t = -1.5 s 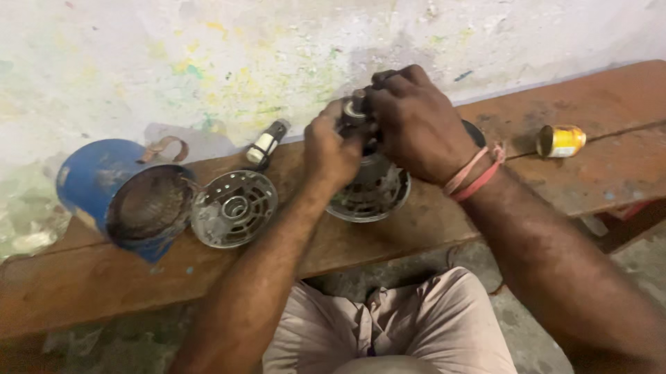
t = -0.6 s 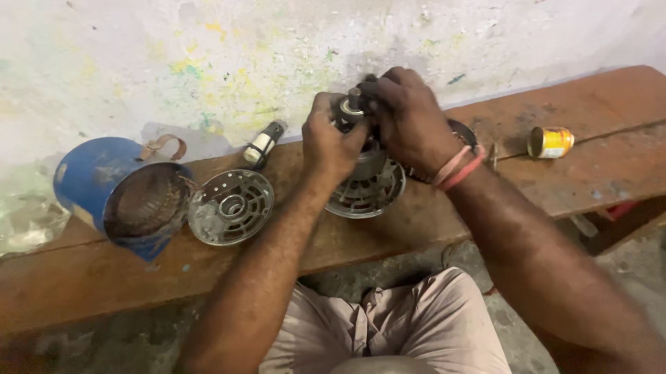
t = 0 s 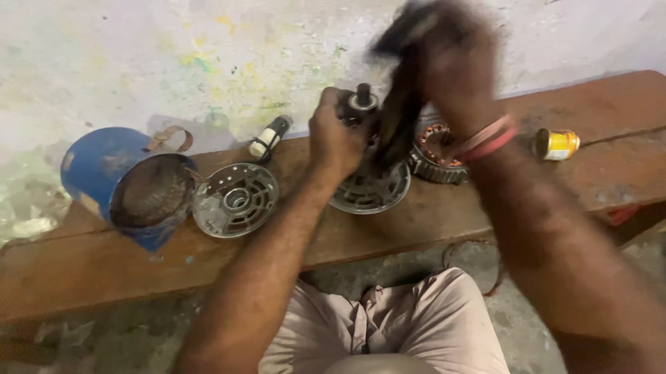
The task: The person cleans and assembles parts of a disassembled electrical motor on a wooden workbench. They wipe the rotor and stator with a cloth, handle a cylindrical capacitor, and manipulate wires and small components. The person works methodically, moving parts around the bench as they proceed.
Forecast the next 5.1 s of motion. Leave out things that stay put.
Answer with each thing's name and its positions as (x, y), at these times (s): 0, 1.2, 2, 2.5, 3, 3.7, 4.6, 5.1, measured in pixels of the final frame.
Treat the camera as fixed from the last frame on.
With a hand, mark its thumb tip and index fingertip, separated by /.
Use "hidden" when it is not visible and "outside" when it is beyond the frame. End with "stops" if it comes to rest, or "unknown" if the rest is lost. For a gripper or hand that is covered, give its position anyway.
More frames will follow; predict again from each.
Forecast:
dark cleaning rag: (404, 78) (381, 67) (408, 75) (332, 97) (401, 60) (395, 144) (424, 71) (375, 88)
left hand: (375, 113)/(353, 103) (388, 113)/(360, 102) (387, 112)/(361, 91) (382, 121)/(372, 112) (386, 114)/(341, 78) (379, 111)/(342, 70) (387, 111)/(350, 79) (379, 116)/(360, 103)
right hand: (419, 22)/(402, 35) (394, 73)/(376, 67) (415, 43)/(396, 39) (357, 103)/(344, 103) outside/(393, 6) (358, 89)/(366, 84) (435, 7)/outside (375, 102)/(379, 79)

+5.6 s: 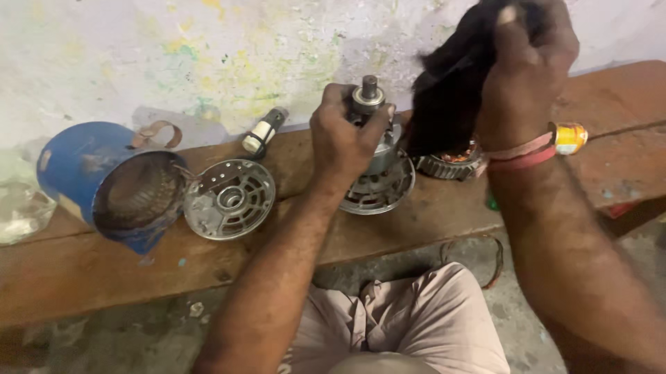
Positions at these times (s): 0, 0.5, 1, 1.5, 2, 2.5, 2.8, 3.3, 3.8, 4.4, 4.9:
dark cleaning rag: (453, 88) (377, 71) (460, 103) (523, 152) (584, 161) stops
rotor with shaft and end plate: (377, 151) (377, 153) (374, 150) (368, 148) (364, 146) (363, 150) (362, 152) (365, 150) (364, 153) (366, 150) (364, 147)
left hand: (389, 105)/(363, 94) (387, 105)/(364, 94) (395, 111)/(367, 88) (341, 86)/(369, 82) (294, 71)/(336, 86) (376, 112)/(355, 91) (375, 115)/(367, 95) (409, 67)/(377, 37) (413, 73)/(401, 71) (403, 73)/(399, 74) (390, 76)/(386, 56)
right hand: (482, 13)/(467, 15) (385, 76)/(362, 70) (498, 84)/(481, 78) (519, 114)/(548, 89) (404, 198)/(415, 159) (398, 213)/(413, 168) (396, 215)/(414, 169) (422, 177)/(421, 166) (395, 280)/(392, 274) (404, 196)/(392, 201) (436, 184)/(440, 172)

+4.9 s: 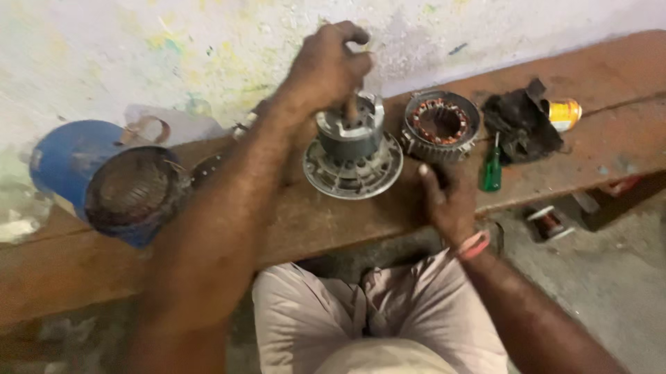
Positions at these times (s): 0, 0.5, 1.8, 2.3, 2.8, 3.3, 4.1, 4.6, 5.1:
dark cleaning rag: (522, 125) (522, 125) (522, 125) (522, 125) (522, 125) (522, 125) (555, 41) (361, 198) (362, 151)
rotor with shaft and end plate: (351, 135) (313, 145) (318, 157) (298, 145) (289, 145) stops
stator with copper windings: (440, 125) (430, 122) (503, 107) stops
small yellow tin: (563, 114) (563, 114) (563, 114) (577, 108) (622, 100) (644, 103) (597, 116) stops
left hand: (369, 61)/(365, 42) (286, 82)/(296, 91) (279, 100)/(293, 121) (249, 86)/(267, 107) (251, 80)/(265, 103) (247, 75)/(259, 99) (243, 80)/(256, 107) (246, 85)/(261, 105) (245, 88)/(259, 106)
right hand: (422, 167)/(426, 155) (411, 159)/(420, 130) (398, 171)/(404, 153) (554, 142)/(573, 107) (594, 104)/(597, 91) (628, 99)/(650, 84) (572, 108)/(582, 89) (351, 253)/(329, 222) (395, 158)/(396, 149)

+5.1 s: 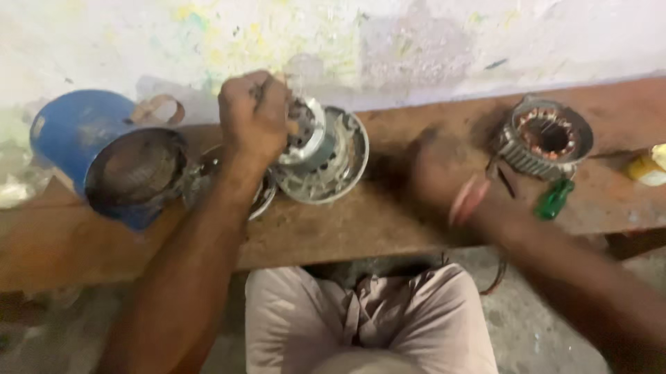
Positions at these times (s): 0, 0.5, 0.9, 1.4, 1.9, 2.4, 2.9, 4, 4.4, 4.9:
dark cleaning rag: (401, 171) (388, 142) (414, 141) (442, 140) (504, 204) (542, 198) (545, 192) (401, 189) (387, 190) (367, 181)
rotor with shaft and end plate: (310, 142) (312, 142) (316, 146) (321, 147) (322, 149) (426, 154) (461, 148) (418, 142) (409, 142) (409, 142)
left hand: (280, 81)/(291, 103) (287, 86)/(295, 114) (292, 89)/(298, 118) (297, 87)/(298, 117) (311, 80)/(316, 100) (399, 70)/(405, 95) (410, 93)/(418, 110) (385, 115)/(377, 118) (218, 175)/(205, 162) (130, 185)/(32, 146)
right hand: (417, 173)/(419, 164) (405, 118)/(396, 101) (355, 167)/(335, 139) (444, 156)/(447, 147) (528, 209)/(512, 196) (553, 216)/(551, 200) (550, 210)/(553, 187) (426, 208)/(425, 186) (410, 207)/(406, 186) (409, 167)/(462, 105)

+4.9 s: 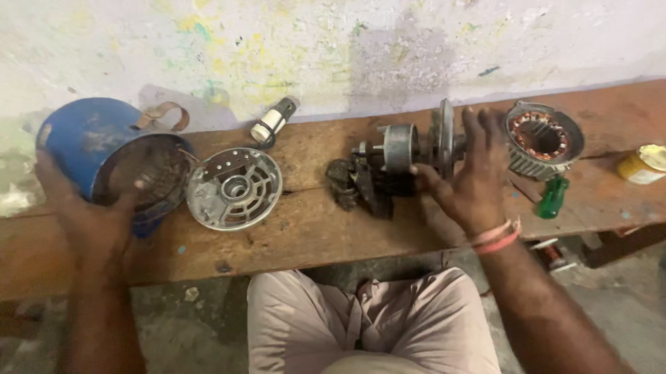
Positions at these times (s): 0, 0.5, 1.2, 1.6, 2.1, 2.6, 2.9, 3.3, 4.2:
white cylindrical capacitor: (267, 125) (267, 125) (286, 119) (328, 197) (328, 195) (332, 182) (344, 183) (393, 193) (409, 197)
blue motor housing: (112, 160) (112, 160) (112, 160) (112, 160) (112, 160) (127, 149) (140, 152) (256, 135) (297, 134)
round vented metal end cover: (234, 188) (234, 188) (234, 188) (234, 188) (234, 188) (234, 188) (253, 195) (330, 206) (342, 213)
black capacitor cap with wires: (285, 108) (285, 108) (301, 110) (347, 204) (341, 221) (348, 202) (360, 200) (416, 207) (439, 210)
left hand: (138, 191)/(42, 153) (270, 220)/(254, 196) (299, 132)/(280, 125) (332, 225)/(337, 181) (244, 193)/(214, 171) (143, 188)/(77, 171) (157, 203)/(105, 168) (247, 190)/(206, 154) (326, 267)/(327, 241)
right hand: (417, 170)/(470, 107) (438, 160)/(467, 125) (439, 164)/(469, 128) (445, 161)/(476, 126) (339, 247)/(347, 188) (346, 221)/(339, 186) (353, 215)/(350, 190) (413, 228)/(414, 198) (424, 219)/(444, 201)

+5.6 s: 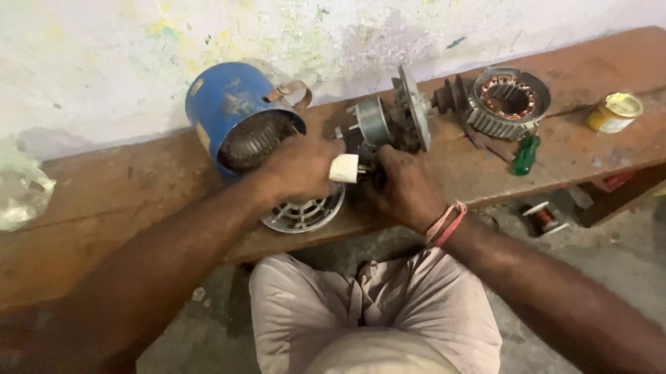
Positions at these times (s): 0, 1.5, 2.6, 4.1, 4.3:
white cylindrical capacitor: (342, 168) (339, 185) (339, 184) (315, 186) (316, 161)
black capacitor cap with wires: (379, 175) (387, 187) (372, 189) (385, 180) (385, 180)
left hand: (334, 190)/(335, 166) (348, 206)/(343, 167) (335, 194)/(342, 163) (309, 189)/(318, 161) (334, 180)/(325, 147)
right hand: (368, 187)/(382, 167) (384, 187)/(376, 169) (364, 184)/(362, 170) (402, 175)/(398, 165) (434, 157)/(438, 144)

